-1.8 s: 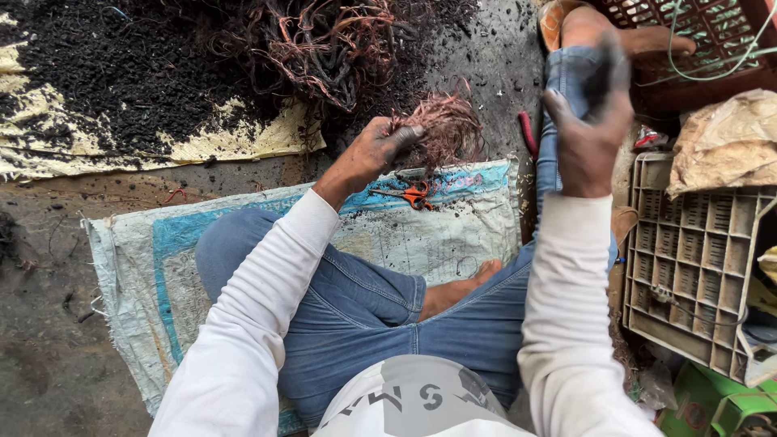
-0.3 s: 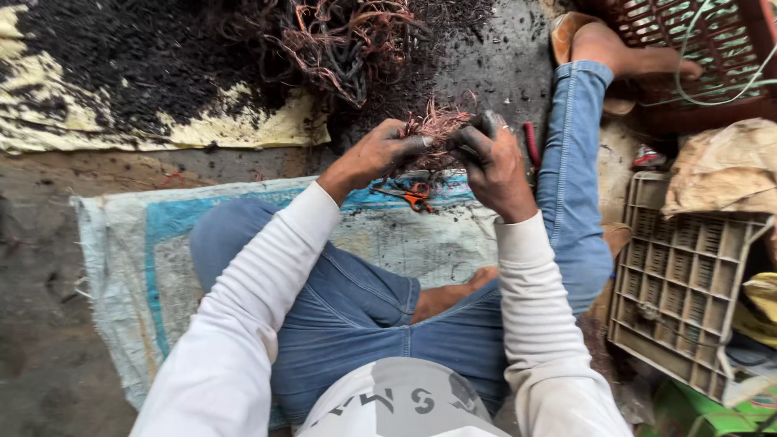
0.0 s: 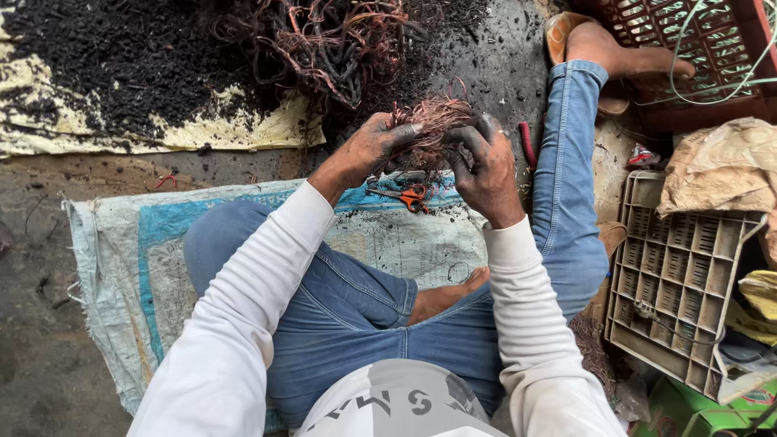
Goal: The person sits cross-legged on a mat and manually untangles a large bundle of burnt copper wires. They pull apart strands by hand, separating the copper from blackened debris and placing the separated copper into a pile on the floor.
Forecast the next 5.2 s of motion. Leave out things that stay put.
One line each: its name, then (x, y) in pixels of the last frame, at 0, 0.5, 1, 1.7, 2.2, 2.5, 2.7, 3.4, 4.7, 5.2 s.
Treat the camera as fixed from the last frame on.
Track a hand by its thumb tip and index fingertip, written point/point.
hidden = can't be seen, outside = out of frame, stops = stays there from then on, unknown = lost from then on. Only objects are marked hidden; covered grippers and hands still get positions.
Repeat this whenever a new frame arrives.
bundle of copper wire strands: (435, 129) (434, 125) (436, 123) (436, 123) (432, 122) (435, 129) (431, 135) (429, 134) (393, 150) (402, 147)
left hand: (419, 126)/(417, 142) (426, 148)/(429, 142) (424, 154)/(422, 136) (428, 151)/(413, 144) (416, 147)/(399, 127) (408, 144)/(404, 141) (401, 149)/(406, 143) (422, 162)/(413, 134) (378, 110)/(399, 107) (389, 114)/(398, 105)
right hand: (445, 152)/(449, 138) (444, 145)/(447, 140) (438, 151)/(448, 142) (432, 159)/(439, 153) (456, 160)/(466, 156) (538, 110)/(587, 83) (476, 139)/(509, 88) (468, 149)/(462, 104) (409, 192)/(437, 151) (441, 182)/(445, 161)

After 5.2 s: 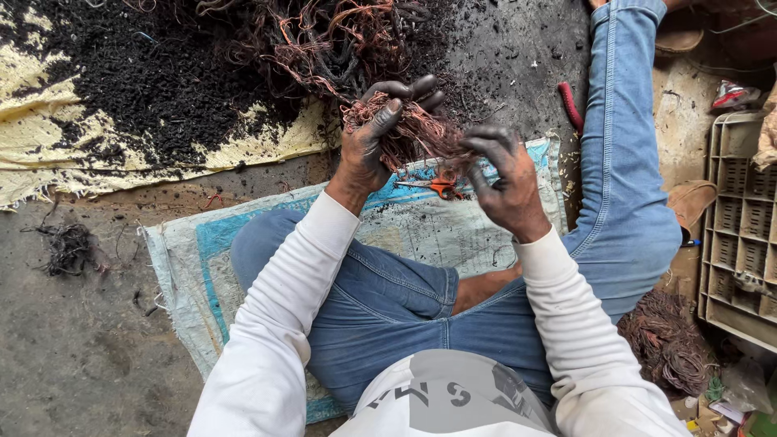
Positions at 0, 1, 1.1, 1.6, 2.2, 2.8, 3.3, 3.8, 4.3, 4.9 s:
bundle of copper wire strands: (414, 134) (420, 136) (416, 136) (388, 136) (396, 148) (393, 140) (386, 146) (385, 147) (397, 148) (396, 144)
left hand: (395, 101)/(405, 88) (388, 88)/(411, 101) (388, 89)/(409, 100) (392, 109)/(395, 90) (389, 112)/(384, 100) (383, 120)/(377, 100) (379, 140)/(392, 113) (388, 155)/(410, 98) (400, 157)/(422, 115) (403, 153)/(420, 108)
right hand: (466, 163)/(465, 140) (455, 129)/(442, 126) (457, 132)/(445, 121) (428, 177)/(405, 154) (401, 189)/(420, 140) (443, 192)/(445, 155) (410, 180)/(421, 158) (410, 174)/(415, 155) (431, 158)/(433, 154) (426, 159)/(427, 140)

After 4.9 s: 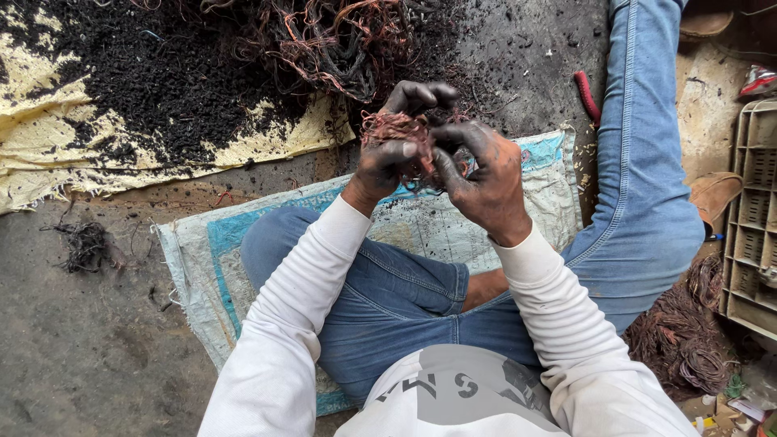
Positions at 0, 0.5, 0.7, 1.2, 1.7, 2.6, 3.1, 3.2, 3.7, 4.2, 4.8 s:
bundle of copper wire strands: (404, 138) (410, 136) (417, 142) (422, 146) (447, 130) (442, 126) (462, 126) (451, 127) (453, 136) (449, 135) (441, 136)
left hand: (412, 148)/(430, 99) (437, 142)/(429, 114) (431, 145)/(427, 114) (430, 142)/(428, 125) (451, 118)/(453, 109) (466, 114)/(462, 109) (469, 113)/(464, 105) (465, 117)/(461, 107) (466, 123)/(461, 112) (457, 121)/(456, 109) (447, 122)/(451, 111)
right hand: (436, 153)/(438, 134) (448, 131)/(448, 125) (455, 126)/(455, 127) (464, 135)/(460, 129) (493, 114)/(490, 114) (490, 118)/(489, 118) (522, 102)/(505, 106) (534, 100)/(513, 103) (487, 118)/(486, 123) (497, 107)/(491, 97) (464, 149)/(474, 131)

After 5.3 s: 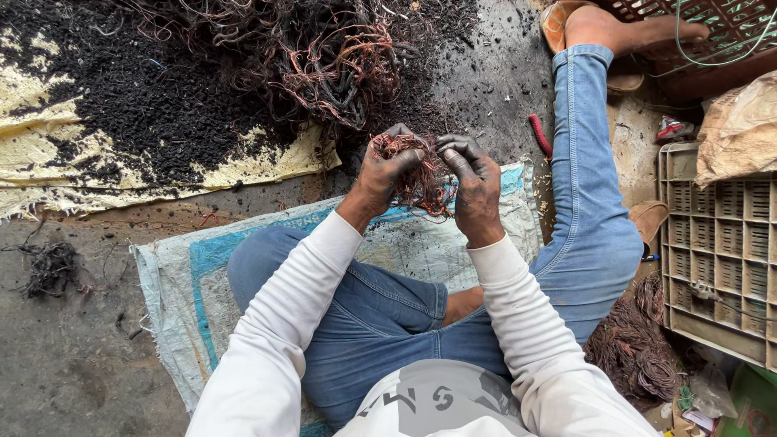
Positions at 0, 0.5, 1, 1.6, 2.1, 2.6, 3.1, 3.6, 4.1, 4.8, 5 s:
bundle of copper wire strands: (413, 168) (414, 168) (413, 171) (404, 169) (393, 153) (400, 167) (401, 164) (409, 162) (391, 163) (383, 164) (392, 164)
left hand: (420, 154)/(416, 146) (429, 157)/(421, 151) (430, 158)/(418, 153) (418, 156)/(409, 144) (378, 126)/(407, 130) (381, 127)/(392, 128) (400, 144)/(388, 134) (396, 152)/(406, 125) (384, 161)/(397, 111) (371, 169)/(407, 115) (385, 176)/(413, 118)
right hand: (450, 154)/(441, 148) (435, 158)/(438, 154) (449, 151)/(435, 153) (425, 167)/(429, 145) (418, 196)/(397, 168) (425, 182)/(437, 154) (400, 207)/(434, 145) (446, 201)/(444, 171) (423, 205)/(426, 170) (427, 220)/(423, 182) (438, 202)/(441, 171)

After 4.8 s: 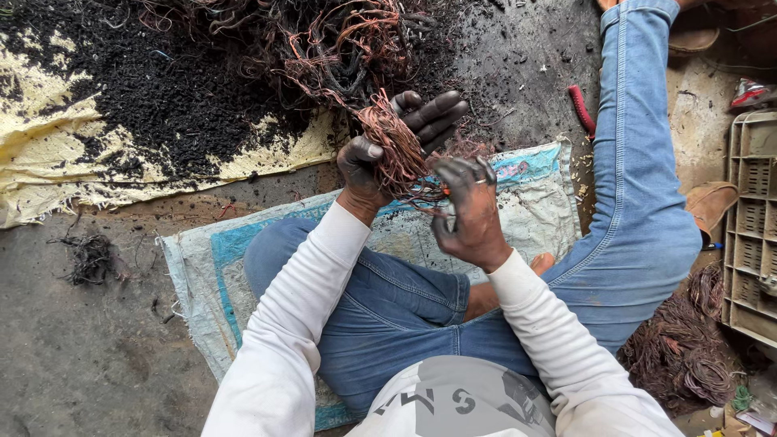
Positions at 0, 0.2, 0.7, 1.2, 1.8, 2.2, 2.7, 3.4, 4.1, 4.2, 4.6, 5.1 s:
bundle of copper wire strands: (393, 148) (403, 149) (407, 150) (429, 151) (425, 125) (414, 130) (386, 120) (397, 131) (403, 128) (402, 129) (409, 133) (406, 127)
left hand: (379, 154)/(421, 93) (393, 162)/(428, 96) (403, 169)/(440, 106) (410, 156)/(427, 120) (406, 126)/(409, 102) (425, 126)/(417, 83) (380, 101)/(381, 80) (384, 122)/(397, 94) (407, 127)/(422, 93) (407, 127)/(417, 96) (402, 118)/(423, 98) (420, 146)/(431, 111)
right hand: (444, 207)/(439, 166) (454, 190)/(457, 156) (426, 173)/(431, 160) (450, 146)/(449, 150) (459, 163)/(452, 143) (441, 170)/(433, 143) (463, 170)/(456, 152) (477, 183)/(480, 141) (420, 168)/(426, 161) (426, 164)/(432, 162) (475, 137)/(486, 132) (418, 165)/(426, 154)

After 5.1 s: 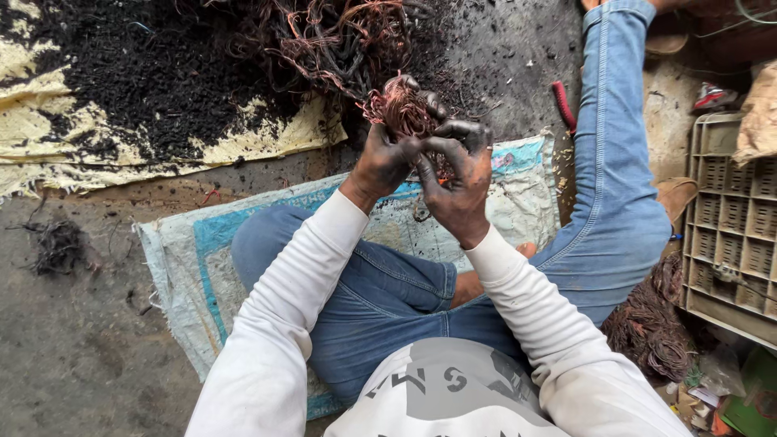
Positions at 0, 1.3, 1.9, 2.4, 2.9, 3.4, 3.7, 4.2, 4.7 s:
bundle of copper wire strands: (403, 117) (451, 153) (444, 135) (430, 126) (429, 120) (433, 118) (434, 118) (436, 114) (447, 115)
left hand: (417, 137)/(429, 102) (454, 196)/(459, 111) (441, 162)/(442, 146) (419, 135)/(428, 125) (429, 147)/(433, 121) (427, 134)/(432, 98) (428, 136)/(434, 102) (425, 137)/(430, 100) (428, 142)/(411, 99)
right hand: (415, 156)/(423, 144) (461, 166)/(455, 157) (487, 138)/(477, 120) (483, 128)/(472, 83) (465, 109)/(477, 86) (465, 110)/(474, 95) (482, 97)/(480, 89) (509, 78)/(539, 53) (493, 116)/(538, 67)

